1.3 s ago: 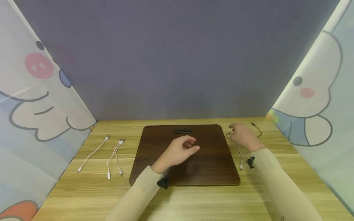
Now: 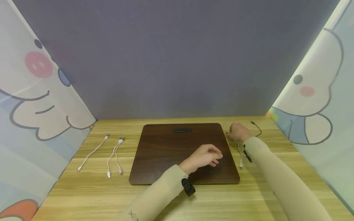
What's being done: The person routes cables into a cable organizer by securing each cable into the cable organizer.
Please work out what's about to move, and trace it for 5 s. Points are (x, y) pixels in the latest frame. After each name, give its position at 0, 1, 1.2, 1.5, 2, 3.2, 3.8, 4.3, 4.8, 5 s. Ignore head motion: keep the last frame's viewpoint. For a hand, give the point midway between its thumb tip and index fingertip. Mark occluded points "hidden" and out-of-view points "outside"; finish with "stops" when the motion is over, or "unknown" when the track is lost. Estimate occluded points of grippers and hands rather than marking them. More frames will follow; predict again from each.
short white USB cable: (239, 149) (240, 151) (240, 152) (238, 151) (237, 149) (229, 144) (222, 141) (216, 138) (208, 136) (206, 136)
left hand: (224, 158) (234, 158) (233, 156) (233, 154) (236, 154) (233, 153) (225, 151) (217, 150) (208, 149) (206, 148)
right hand: (232, 138) (232, 136) (232, 135) (233, 133) (234, 131) (231, 125) (226, 120) (221, 116) (211, 114) (209, 114)

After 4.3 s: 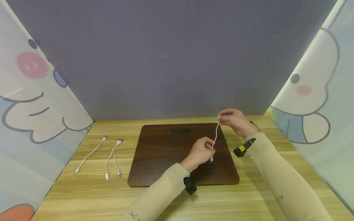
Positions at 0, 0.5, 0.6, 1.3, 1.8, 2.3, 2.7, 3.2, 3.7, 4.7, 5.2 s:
short white USB cable: (216, 138) (208, 136) (205, 136) (195, 135) (189, 135) (186, 137) (185, 139) (185, 141) stops
left hand: (216, 150) (207, 149) (205, 149) (195, 147) (189, 147) (186, 149) (186, 151) (184, 153) stops
right hand: (220, 116) (211, 114) (208, 114) (196, 113) (189, 114) (185, 117) (185, 121) (184, 125) (183, 125) (184, 127) (191, 125)

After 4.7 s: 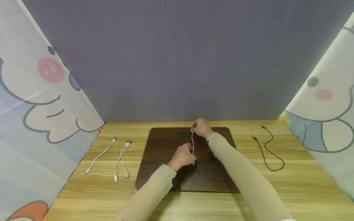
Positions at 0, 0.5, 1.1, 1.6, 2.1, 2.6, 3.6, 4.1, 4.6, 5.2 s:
long black USB cable: (282, 168) (282, 168) (282, 168) (282, 168) (282, 168) (282, 168) (269, 171) (262, 172) (256, 174) (246, 173)
left hand: (194, 158) (193, 159) (194, 159) (193, 158) (193, 159) (193, 159) (193, 158) (193, 158) (193, 152) (200, 152)
right hand: (192, 130) (199, 128) (213, 129) (230, 131) (247, 130) (257, 138) (245, 137) (235, 137) (227, 138) (218, 135)

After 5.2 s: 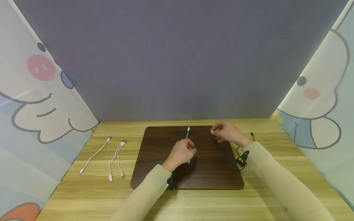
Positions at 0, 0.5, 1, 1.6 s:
long black USB cable: (241, 169) (233, 169) (226, 167) (220, 165)
left hand: (196, 150) (203, 151) (211, 154) (218, 153)
right hand: (213, 133) (207, 129) (202, 125) (198, 121)

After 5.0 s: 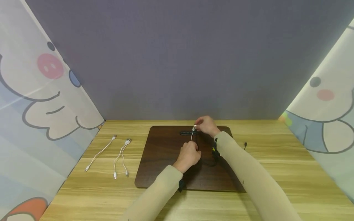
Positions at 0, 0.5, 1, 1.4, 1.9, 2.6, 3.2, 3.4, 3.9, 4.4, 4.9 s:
left hand: (199, 157) (198, 156) (198, 157) (198, 155) (198, 155) (193, 153) (181, 145) (175, 144) (162, 142) (151, 141) (139, 140)
right hand: (195, 127) (195, 128) (195, 128) (195, 129) (196, 128) (196, 133) (193, 139) (191, 140) (186, 143) (182, 147) (182, 150)

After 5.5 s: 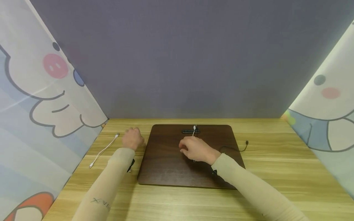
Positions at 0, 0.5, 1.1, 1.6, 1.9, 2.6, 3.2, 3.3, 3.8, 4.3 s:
short white USB cable: (129, 171) (130, 170) (128, 172) (132, 169) (134, 157) (135, 155) (144, 154) (145, 150) (150, 147) (156, 145)
left hand: (135, 138) (132, 139) (134, 141) (139, 138) (140, 139) (142, 137) (150, 132) (152, 131) (159, 128) (161, 125)
right hand: (180, 153) (177, 154) (175, 154) (173, 154) (171, 155) (163, 155) (156, 156) (155, 156) (153, 155) (151, 152)

